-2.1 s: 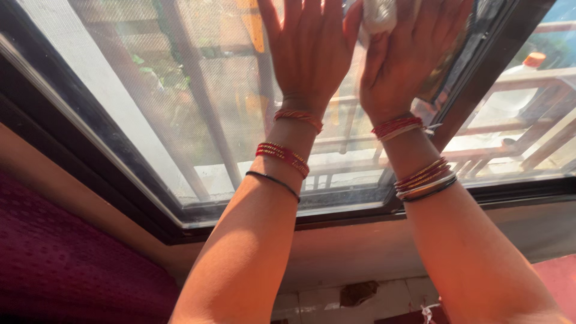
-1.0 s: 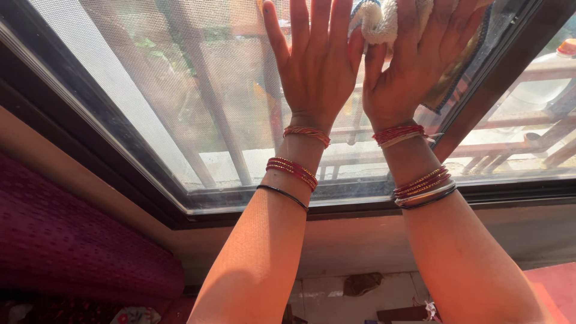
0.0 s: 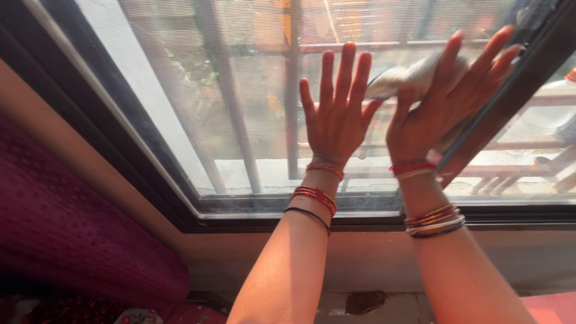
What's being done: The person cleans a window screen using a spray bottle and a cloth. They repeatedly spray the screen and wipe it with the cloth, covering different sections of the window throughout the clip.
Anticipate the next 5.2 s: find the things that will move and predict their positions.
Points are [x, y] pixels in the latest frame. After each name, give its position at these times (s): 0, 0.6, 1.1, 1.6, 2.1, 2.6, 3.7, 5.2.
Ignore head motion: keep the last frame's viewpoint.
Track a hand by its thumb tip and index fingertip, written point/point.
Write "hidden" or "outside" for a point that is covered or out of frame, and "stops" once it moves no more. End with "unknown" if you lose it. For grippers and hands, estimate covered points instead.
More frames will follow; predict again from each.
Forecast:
white cloth with blue edge: [423, 79] [412, 67] [415, 94] [426, 111] outside outside outside [377, 148]
small clear spray bottle: hidden hidden hidden outside outside hidden outside [499, 167]
left hand: [382, 92]/[364, 51] [365, 103]/[351, 68] [353, 94]/[385, 75] [378, 109]/[408, 79] [553, 192]/outside outside outside [389, 152]/[379, 124]
right hand: [404, 94]/[453, 40] [374, 80]/[381, 40] [381, 104]/[423, 65] [421, 119]/[431, 88] [567, 194]/outside outside outside [445, 148]/[512, 98]

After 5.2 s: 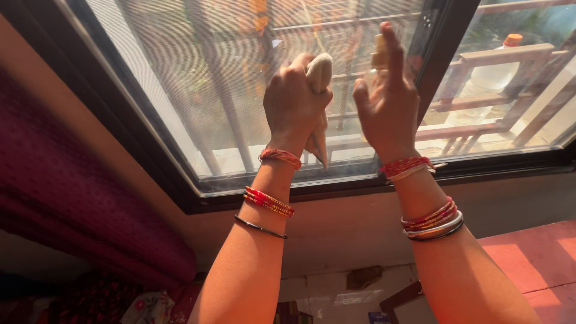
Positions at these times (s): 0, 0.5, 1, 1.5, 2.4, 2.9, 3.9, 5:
white cloth with blue edge: [318, 90] [311, 96] [311, 77] [303, 56] [285, 82] [286, 86] [282, 75] [221, 70]
small clear spray bottle: [378, 72] [336, 114] [352, 88] [356, 55] [323, 119] [355, 63] [326, 65] [250, 20]
left hand: [327, 92]/[317, 70] [310, 95]/[308, 88] [324, 70]/[307, 50] [296, 49]/[308, 3] [299, 75]/[286, 32] [288, 82]/[289, 32] [295, 62]/[280, 22] [236, 74]/[186, 30]
right hand: [363, 80]/[393, 30] [324, 126]/[341, 80] [340, 96]/[361, 57] [343, 63]/[369, 21] [315, 125]/[328, 87] [343, 67]/[367, 18] [315, 74]/[333, 25] [256, 27]/outside

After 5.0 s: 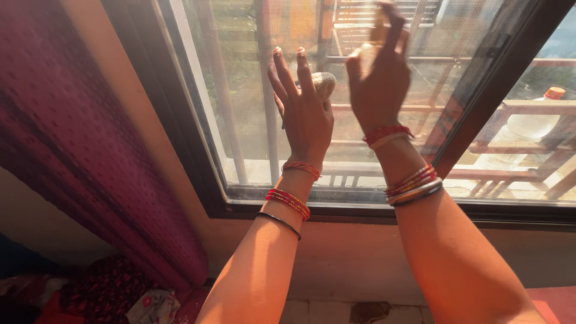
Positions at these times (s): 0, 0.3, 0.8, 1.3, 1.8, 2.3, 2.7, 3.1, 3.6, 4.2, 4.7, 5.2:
white cloth with blue edge: [317, 87] [309, 90] [288, 115] [265, 129] [284, 98] [325, 79] [320, 85] [296, 82] [301, 86] [304, 92] [313, 98] [427, 145]
small clear spray bottle: [372, 50] [351, 65] [378, 94] [324, 99] [347, 75] [402, 92] [371, 88] [353, 65] [378, 72] [353, 76] [380, 96] [460, 183]
left hand: [325, 92]/[301, 50] [314, 95]/[289, 53] [293, 119]/[264, 87] [268, 128]/[241, 104] [291, 108]/[264, 73] [333, 85]/[321, 52] [330, 86]/[317, 55] [307, 89]/[288, 52] [304, 90]/[296, 54] [314, 90]/[300, 64] [322, 101]/[308, 69] [431, 146]/[424, 116]
right hand: [356, 55]/[389, 11] [338, 74]/[362, 29] [365, 94]/[398, 67] [312, 107]/[334, 69] [335, 81]/[365, 43] [388, 97]/[414, 70] [362, 85]/[384, 55] [337, 69]/[366, 30] [362, 70]/[390, 43] [341, 82]/[362, 43] [368, 92]/[392, 62] [460, 168]/[513, 146]

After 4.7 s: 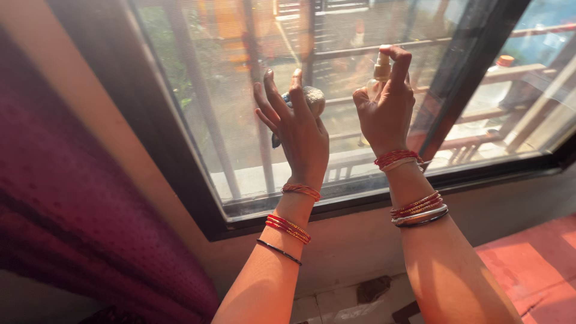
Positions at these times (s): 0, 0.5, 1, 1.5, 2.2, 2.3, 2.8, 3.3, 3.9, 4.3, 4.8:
white cloth with blue edge: [309, 103] [429, 128] [489, 193] [531, 220] [456, 217] [437, 210] [335, 144] [287, 110] [293, 118] [279, 123] [269, 136]
small clear spray bottle: [377, 88] [465, 158] [521, 216] [551, 245] [480, 198] [464, 184] [426, 110] [343, 52] [390, 94] [309, 124] [303, 144]
left hand: [318, 104]/[300, 73] [432, 128]/[422, 100] [486, 196]/[481, 175] [525, 224]/[526, 208] [487, 208]/[475, 196] [461, 194]/[454, 186] [347, 136]/[341, 125] [295, 117]/[265, 77] [302, 124]/[272, 93] [285, 130]/[257, 104] [273, 143]/[245, 119]
right hand: [361, 86]/[387, 51] [461, 143]/[509, 113] [503, 219]/[557, 192] [532, 242]/outside [464, 185]/[485, 168] [456, 178]/[476, 148] [408, 110]/[444, 78] [331, 56]/[362, 14] [378, 98]/[420, 69] [299, 130]/[314, 89] [297, 147]/[304, 112]

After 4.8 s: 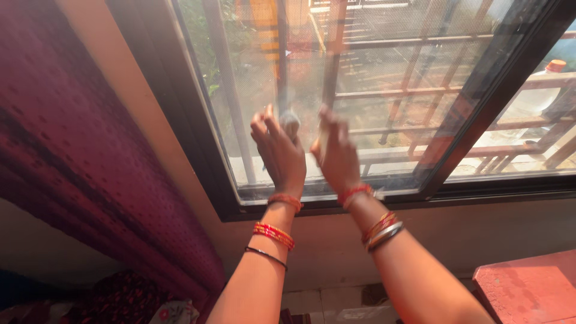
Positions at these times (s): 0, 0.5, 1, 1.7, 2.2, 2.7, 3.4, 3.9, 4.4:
white cloth with blue edge: [290, 126] [331, 169] [341, 171] [282, 158] [322, 148] [350, 143] [442, 196] [502, 236] [532, 249]
small clear spray bottle: [322, 137] [384, 170] [406, 153] [384, 85] [449, 98] [422, 103] [510, 208] [542, 261] outside
left hand: [293, 134]/[268, 106] [337, 171]/[321, 147] [350, 170]/[332, 148] [290, 163]/[262, 138] [331, 154]/[307, 124] [354, 151]/[335, 117] [445, 191]/[438, 179] [501, 230]/[488, 215] [530, 224]/[513, 212]
right hand: [317, 140]/[327, 105] [370, 171]/[394, 152] [393, 149]/[417, 129] [366, 84]/[402, 53] [432, 79]/[481, 57] [400, 101]/[439, 74] [484, 203]/[527, 184] [542, 251]/[555, 241] [554, 261]/outside

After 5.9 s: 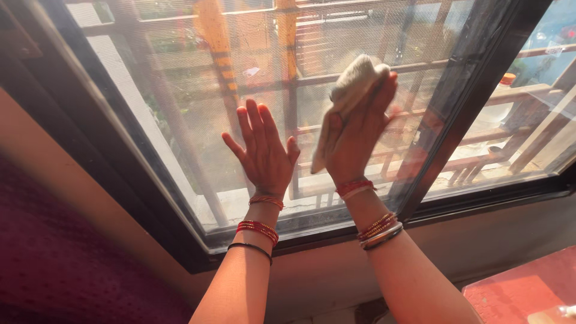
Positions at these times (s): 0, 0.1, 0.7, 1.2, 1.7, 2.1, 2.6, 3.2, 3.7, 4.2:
white cloth with blue edge: [351, 99] [343, 96] [295, 89] [365, 69] [358, 75] [358, 85] [392, 118] [409, 115] [398, 75] [372, 68]
left hand: [291, 133]/[260, 105] [290, 134]/[259, 106] [286, 134]/[256, 108] [282, 135]/[256, 106] [285, 135]/[257, 107] [283, 136]/[255, 107] [332, 133]/[310, 93] [336, 129]/[323, 96] [338, 133]/[323, 100] [338, 137]/[319, 105]
right hand: [331, 110]/[377, 82] [329, 110]/[365, 78] [282, 116]/[299, 74] [352, 88]/[388, 45] [337, 96]/[376, 54] [347, 100]/[368, 58] [377, 127]/[417, 100] [396, 120]/[438, 96] [373, 91]/[420, 61] [361, 83]/[390, 43]

